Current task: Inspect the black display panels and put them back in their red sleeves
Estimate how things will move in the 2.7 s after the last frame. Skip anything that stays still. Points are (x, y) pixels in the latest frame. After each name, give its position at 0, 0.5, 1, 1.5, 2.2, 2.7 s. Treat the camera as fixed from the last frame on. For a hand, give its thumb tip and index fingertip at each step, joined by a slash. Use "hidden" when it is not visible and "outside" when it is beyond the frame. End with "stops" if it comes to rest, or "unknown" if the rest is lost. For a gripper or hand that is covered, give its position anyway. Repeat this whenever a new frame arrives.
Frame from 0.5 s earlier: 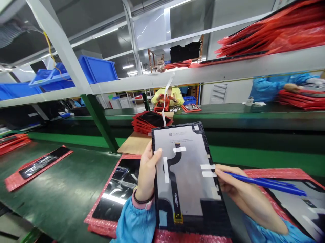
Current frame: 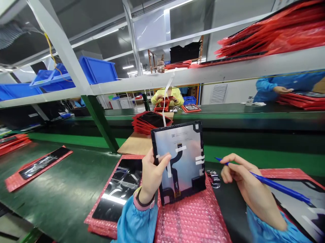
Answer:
black display panel: (179, 162) (196, 169) (198, 164) (203, 162) (178, 158) (171, 164)
clear protective film: hidden (196, 169) (187, 154) (181, 143) (161, 146) (160, 149)
blue pen: (267, 182) (254, 189) (253, 192) (251, 201) (248, 215) (280, 221)
left hand: (171, 154)/(166, 146) (193, 185)/(214, 183) (187, 180)/(195, 183) (158, 147)/(159, 147) (133, 150)/(135, 148) (134, 147)/(135, 150)
right hand: (225, 160)/(223, 162) (227, 172)/(206, 165) (225, 178)/(214, 166) unknown

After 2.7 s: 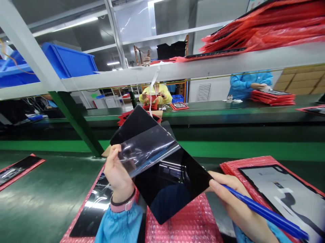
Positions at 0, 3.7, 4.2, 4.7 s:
black display panel: (158, 164) (193, 206) (179, 227) outside
clear protective film: (147, 148) hidden hidden outside
blue pen: (264, 212) hidden hidden (292, 179)
left hand: (117, 149)/(118, 153) (152, 157)/(158, 150) (126, 176)/(133, 162) outside/(142, 232)

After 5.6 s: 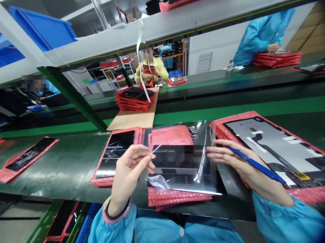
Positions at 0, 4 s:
clear protective film: (183, 157) (189, 168)
blue pen: (255, 165) (239, 173)
left hand: (150, 156)/(147, 150) (151, 177)/(150, 178)
right hand: (222, 153)/(216, 140) (214, 167)/(217, 168)

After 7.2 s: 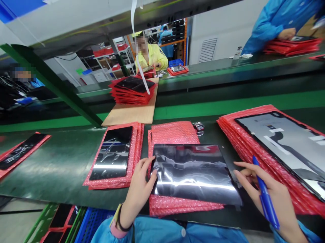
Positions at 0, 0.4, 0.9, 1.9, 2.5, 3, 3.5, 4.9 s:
blue pen: (265, 194) (270, 196) (267, 198) (292, 228) (272, 231) (270, 231) (273, 232) (235, 136)
left hand: (154, 169)/(156, 157) (157, 157)/(158, 147) (168, 165)/(173, 161) (201, 161)/(203, 156) (218, 201)/(222, 193) (206, 180)/(208, 176) (236, 223)/(243, 197) (193, 214)/(206, 205)
right hand: (236, 173)/(235, 165) (240, 174)/(239, 167) (237, 175)/(236, 168) (253, 197)/(249, 188) (242, 208)/(226, 185) (241, 208)/(223, 185) (245, 209)/(233, 188) (219, 128)/(214, 132)

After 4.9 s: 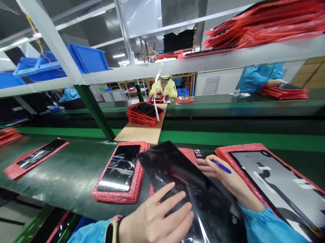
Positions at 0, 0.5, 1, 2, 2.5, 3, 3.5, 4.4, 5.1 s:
black display panel: (190, 196) (183, 181) (175, 185) (118, 170) (118, 166) stops
clear protective film: (190, 196) (183, 180) (175, 184) (118, 170) (118, 166) stops
blue pen: (221, 167) (225, 191) (195, 196) (220, 179) (207, 187) (204, 187) (219, 170) (215, 179) (218, 161)
red bubble-wrap sleeve: (185, 159) (185, 159) (170, 186) (119, 172) (119, 167) stops
black display panel: hidden hidden hidden (170, 177) (170, 177) (170, 177) (170, 177) (175, 175) (181, 136)
left hand: (182, 220)/(192, 217) (152, 176)/(154, 166) (160, 181)/(156, 182) (113, 168)/(112, 157) (141, 197)/(155, 198) unknown
right hand: (209, 159)/(206, 161) (199, 180)/(208, 183) (185, 189)/(194, 190) (206, 164)/(199, 165) (184, 182)/(193, 192) (183, 181)/(194, 192) (202, 164)/(196, 176) (203, 163)/(192, 160) unknown

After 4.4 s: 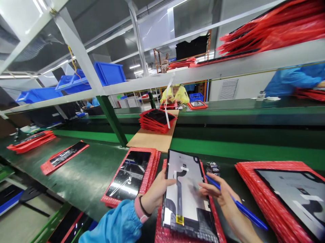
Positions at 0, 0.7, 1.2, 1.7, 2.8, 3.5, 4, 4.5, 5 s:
blue pen: (238, 203) (241, 182) (244, 166) (233, 164) (238, 171) (243, 175) (223, 180) (214, 171) (254, 169)
black display panel: (187, 192) (194, 150) (199, 143) (188, 143) (173, 146) (183, 156) (183, 158) (178, 149) (190, 157)
clear protective film: hidden (196, 153) (187, 135) (174, 132) (164, 137) (179, 153) (182, 164) (182, 161) (204, 168)
left hand: (180, 181)/(178, 169) (182, 158)/(194, 154) (172, 148)/(175, 149) (155, 137)/(157, 137) (143, 134)/(143, 133) (151, 138)/(156, 138) (160, 144)/(159, 138) (163, 149)/(165, 146) (170, 161)/(164, 144)

